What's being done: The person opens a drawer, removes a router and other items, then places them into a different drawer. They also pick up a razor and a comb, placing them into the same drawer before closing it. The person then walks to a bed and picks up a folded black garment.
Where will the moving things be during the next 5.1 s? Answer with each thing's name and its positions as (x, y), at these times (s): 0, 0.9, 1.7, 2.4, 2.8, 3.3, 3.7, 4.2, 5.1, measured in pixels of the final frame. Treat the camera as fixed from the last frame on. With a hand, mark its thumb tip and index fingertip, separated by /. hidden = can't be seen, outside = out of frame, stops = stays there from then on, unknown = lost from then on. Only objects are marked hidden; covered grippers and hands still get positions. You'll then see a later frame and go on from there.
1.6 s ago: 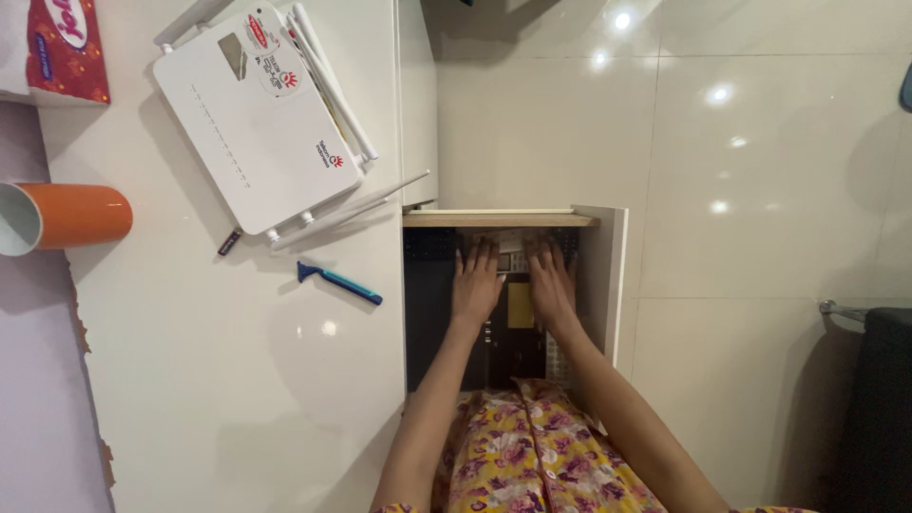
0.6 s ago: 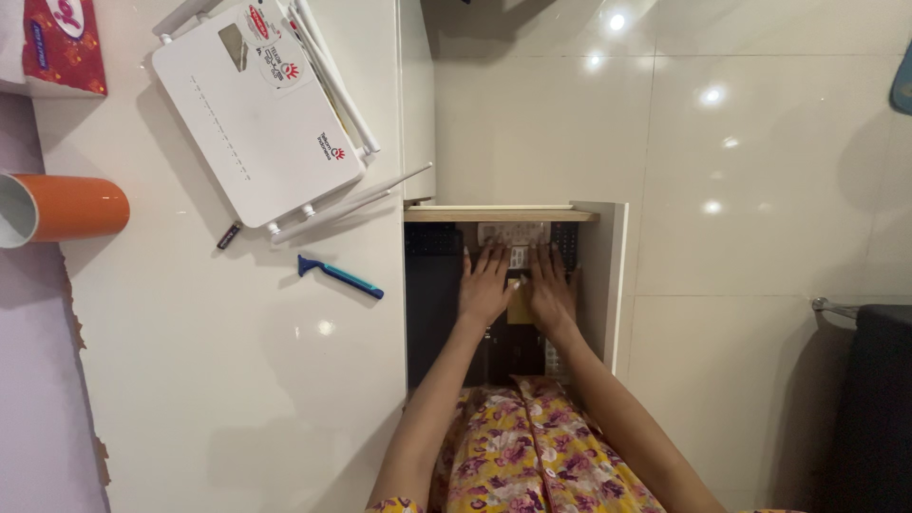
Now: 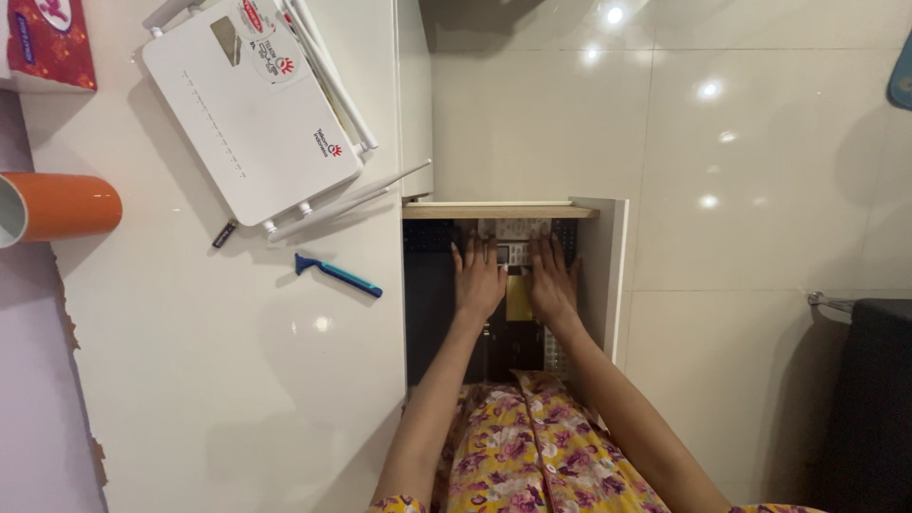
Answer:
left hand: (506, 267)/(489, 238) (505, 284)/(490, 249) (510, 275)/(501, 240) (500, 282)/(491, 244) (504, 309)/(499, 272) (507, 324)/(500, 287) (502, 323)/(490, 285) (501, 341)/(485, 297) (457, 374)/(439, 333)
right hand: (524, 269)/(535, 232) (515, 290)/(532, 254) (512, 269)/(531, 233) (520, 290)/(528, 256) (525, 305)/(530, 272) (521, 330)/(527, 295) (523, 328)/(533, 288) (521, 340)/(534, 296) (501, 360)/(516, 319)

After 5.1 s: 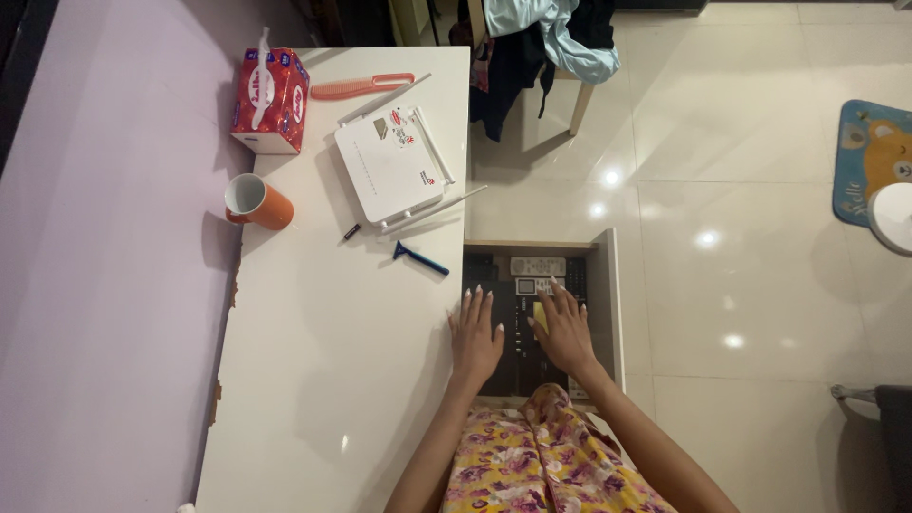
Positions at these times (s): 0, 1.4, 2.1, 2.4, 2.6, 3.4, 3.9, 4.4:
left hand: (500, 327)/(487, 295) (582, 358)/(560, 331) (574, 350)/(551, 321) (571, 353)/(546, 326) (577, 353)/(548, 328) (618, 350)/(575, 346) (625, 369)/(574, 366) (640, 353)/(586, 361)
right hand: (532, 321)/(542, 289) (630, 333)/(628, 301) (604, 333)/(603, 296) (600, 334)/(596, 296) (605, 331)/(599, 293) (626, 327)/(596, 289) (626, 340)/(591, 301) (634, 330)/(594, 297)

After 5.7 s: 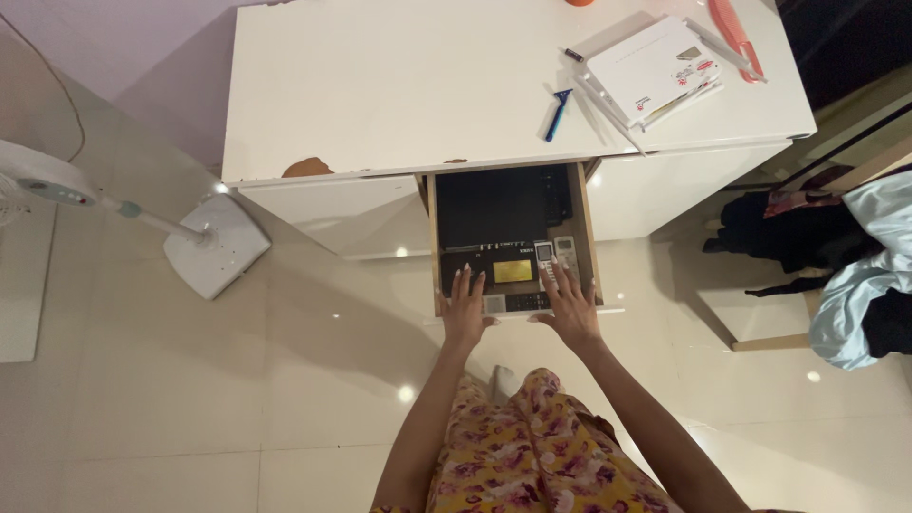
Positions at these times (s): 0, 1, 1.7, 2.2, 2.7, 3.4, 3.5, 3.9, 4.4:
white-fronted wooden drawer with electronics: (513, 244) (513, 244) (509, 242) (508, 220) (505, 195) (495, 182) stops
left hand: (498, 324)/(481, 273) (499, 328)/(481, 262) (494, 321)/(474, 255) (492, 278)/(473, 224) (482, 228)/(477, 171) (456, 159)/(469, 127) (455, 158)/(469, 126) (465, 174)/(469, 126) (478, 180)/(466, 131)
right hand: (531, 320)/(543, 267) (531, 324)/(540, 267) (526, 317)/(539, 261) (525, 275)/(542, 225) (519, 228)/(541, 170) (522, 162)/(518, 118) (521, 161)/(518, 117) (517, 169)/(517, 115) (506, 188)/(519, 133)

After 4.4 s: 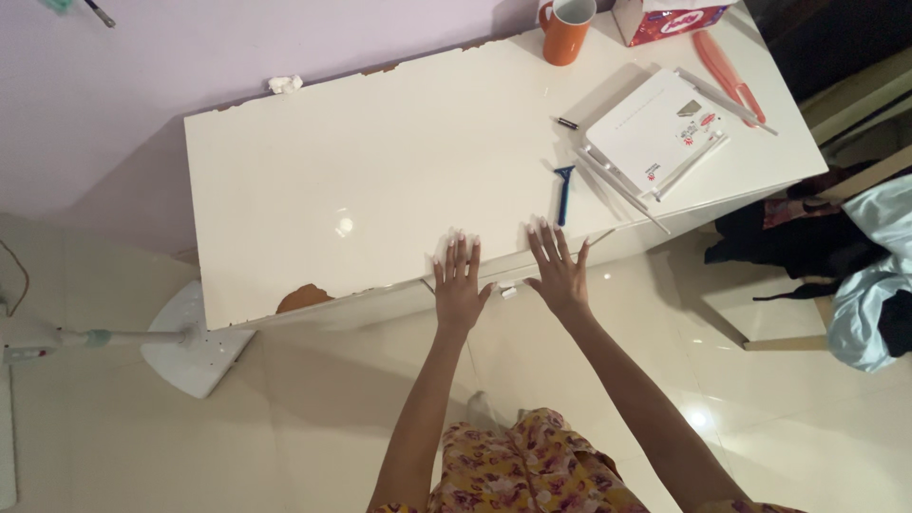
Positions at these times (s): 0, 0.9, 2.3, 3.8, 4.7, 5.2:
empty white-fronted wooden drawer: hidden (506, 282) (506, 282) (512, 296) (518, 318) (517, 311)
left hand: (496, 285)/(476, 239) (498, 334)/(482, 299) (480, 301)/(470, 283) (492, 323)/(480, 311) (486, 315)/(483, 316) (479, 310)/(469, 295)
right hand: (525, 284)/(532, 229) (550, 328)/(560, 289) (524, 292)/(533, 269) (531, 303)/(536, 292) (546, 303)/(553, 302) (547, 297)/(557, 270)

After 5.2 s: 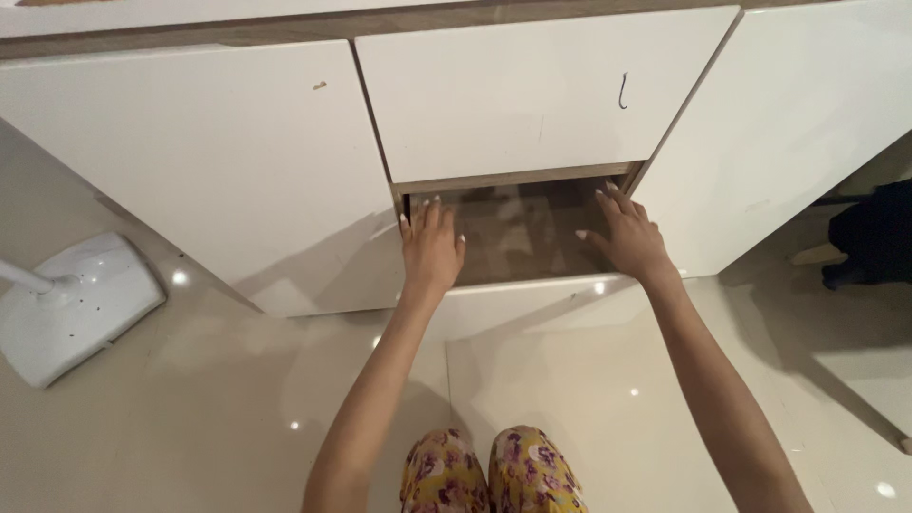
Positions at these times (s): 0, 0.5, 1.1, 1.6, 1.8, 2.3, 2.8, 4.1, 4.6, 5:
empty white-fronted wooden drawer: (527, 245) (526, 267) (528, 281) (532, 296) stops
left hand: (460, 238)/(447, 208) (438, 263)/(428, 226) (422, 284)/(425, 245) (424, 306)/(420, 262) (441, 299)/(422, 253) (457, 292)/(432, 244) (501, 259)/(471, 203) unknown
right hand: (582, 234)/(602, 190) (613, 248)/(619, 200) (636, 273)/(630, 224) (637, 292)/(631, 238) (619, 285)/(628, 230) (599, 284)/(606, 228) (540, 292)/(532, 223) unknown

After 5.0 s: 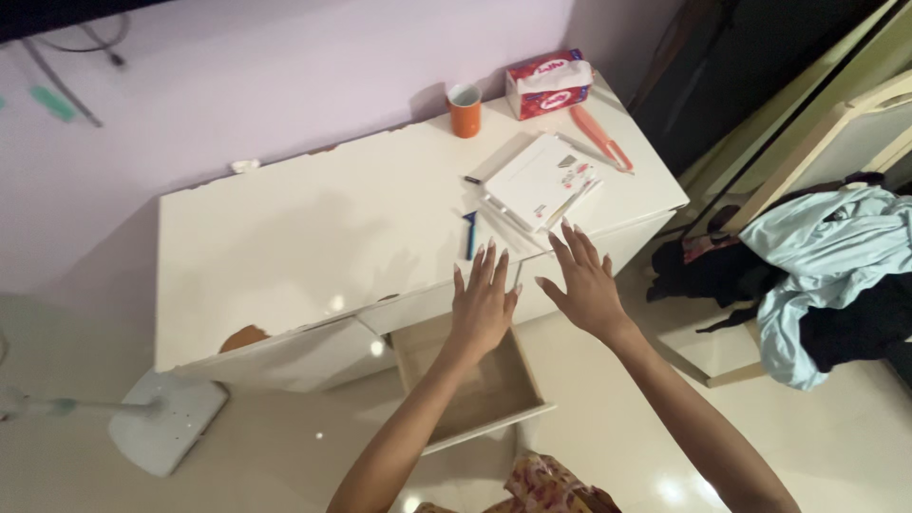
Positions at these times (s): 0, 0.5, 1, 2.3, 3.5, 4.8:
white router with antennas and stickers: (540, 182) (540, 182) (540, 182) (538, 190) (471, 211) (464, 211)
left hand: (519, 290)/(503, 254) (540, 228)/(528, 197) (535, 224)/(519, 198) (504, 242)/(504, 207) (428, 250)/(428, 216) (386, 236)/(389, 226)
right hand: (537, 280)/(553, 234) (571, 216)/(586, 179) (581, 179)/(594, 148) (579, 200)/(603, 174) (496, 236)/(540, 215) (429, 244)/(450, 223)

